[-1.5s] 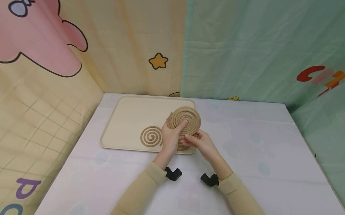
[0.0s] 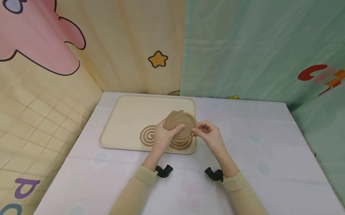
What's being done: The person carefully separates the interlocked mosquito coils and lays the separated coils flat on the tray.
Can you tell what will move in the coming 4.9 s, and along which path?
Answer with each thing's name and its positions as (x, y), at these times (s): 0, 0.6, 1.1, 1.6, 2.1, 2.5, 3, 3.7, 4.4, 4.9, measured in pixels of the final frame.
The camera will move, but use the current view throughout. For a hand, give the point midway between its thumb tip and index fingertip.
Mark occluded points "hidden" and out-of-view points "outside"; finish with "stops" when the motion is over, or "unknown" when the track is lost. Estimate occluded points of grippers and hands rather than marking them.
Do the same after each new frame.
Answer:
tan spiral mosquito coil: (181, 125) (182, 130) (179, 129) (181, 132) (181, 134) (180, 130) (180, 135) (180, 134) (182, 137) (182, 142)
tan spiral mosquito coil: (182, 125) (184, 130) (181, 129) (182, 131) (183, 134) (181, 130) (182, 135) (184, 133) (187, 136) (186, 141)
left hand: (180, 120) (184, 127) (180, 126) (181, 127) (180, 129) (180, 127) (181, 132) (181, 132) (183, 135) (179, 131)
right hand: (193, 129) (194, 128) (192, 130) (191, 130) (191, 133) (190, 130) (190, 137) (191, 133) (189, 136) (187, 140)

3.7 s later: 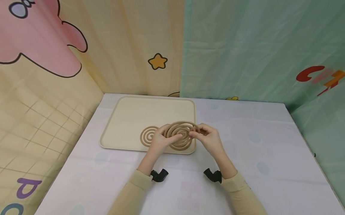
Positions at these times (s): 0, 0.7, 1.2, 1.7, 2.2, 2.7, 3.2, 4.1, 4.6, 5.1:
tan spiral mosquito coil: (180, 134) (181, 137) (181, 142) (181, 145) (181, 140) (180, 139) (178, 142) (178, 135) (177, 131) (176, 136)
tan spiral mosquito coil: (183, 133) (186, 136) (185, 141) (185, 143) (185, 138) (183, 138) (183, 142) (181, 134) (180, 131) (180, 136)
left hand: (180, 133) (182, 135) (178, 131) (181, 135) (176, 130) (172, 129) (179, 131) (171, 125) (172, 124) (172, 131)
right hand: (190, 133) (188, 136) (186, 140) (185, 141) (189, 135) (189, 137) (188, 140) (187, 134) stops

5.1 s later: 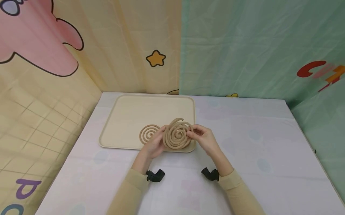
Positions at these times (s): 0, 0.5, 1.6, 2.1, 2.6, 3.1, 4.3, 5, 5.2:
tan spiral mosquito coil: (176, 135) (177, 139) (171, 131) (170, 128) (175, 134) (176, 137) (174, 136) stops
tan spiral mosquito coil: (180, 134) (184, 141) (183, 138) (181, 131) (185, 134) (184, 139) stops
left hand: (171, 130) (174, 139) (166, 133) (167, 133) (168, 133) (169, 133) (171, 136) (167, 135) (166, 135)
right hand: (186, 132) (185, 138) (189, 130) (191, 125) (189, 124) (185, 132) (184, 134) stops

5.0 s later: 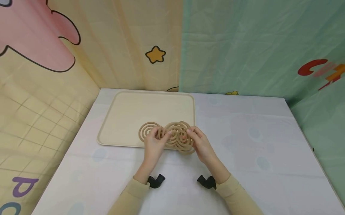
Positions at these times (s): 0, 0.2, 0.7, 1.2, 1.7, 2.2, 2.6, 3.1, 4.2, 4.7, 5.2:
tan spiral mosquito coil: (184, 138) (184, 137) (185, 137) (184, 137) (185, 136) (186, 137) (185, 138) (185, 137) (186, 133) (179, 136) (176, 139)
left hand: (167, 134) (166, 134) (170, 135) (168, 134) (168, 134) (170, 132) (169, 130) (167, 128) (175, 133) (169, 130) (170, 134)
right hand: (185, 133) (183, 133) (185, 135) (185, 136) (186, 134) (185, 134) (186, 131) (187, 128) (186, 127) (177, 135) (174, 139)

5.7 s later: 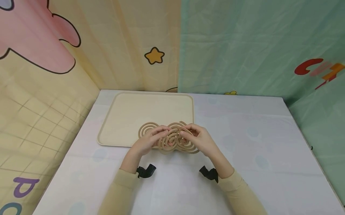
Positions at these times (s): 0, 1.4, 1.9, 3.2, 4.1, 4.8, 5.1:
tan spiral mosquito coil: (169, 140) (170, 135) (171, 134) (172, 135) (170, 135) (169, 148) (168, 150)
tan spiral mosquito coil: (185, 140) (183, 134) (183, 133) (184, 134) (187, 135) (192, 139) (191, 148)
left hand: (169, 132) (166, 130) (166, 129) (169, 128) (162, 128) (168, 136) (171, 139)
right hand: (179, 133) (181, 129) (184, 127) (183, 124) (191, 123) (191, 127) (185, 137)

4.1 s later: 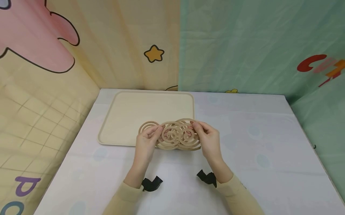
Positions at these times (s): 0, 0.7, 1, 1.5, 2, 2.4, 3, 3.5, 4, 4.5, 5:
tan spiral mosquito coil: (169, 135) (169, 148) (167, 149) (165, 141) (163, 145) (164, 150) (160, 134) (157, 122) (153, 110) stops
tan spiral mosquito coil: (187, 134) (192, 138) (191, 148) (191, 137) (188, 149) (189, 150) (187, 128) (185, 120) (185, 112) (182, 109) (180, 109)
left hand: (161, 128) (167, 136) (170, 138) (160, 130) (159, 134) (163, 139) (150, 128) (147, 122) (143, 111) stops
right hand: (191, 123) (191, 127) (184, 136) (192, 125) (188, 139) (186, 143) (190, 123) (191, 117) (190, 108) (186, 105) (182, 106)

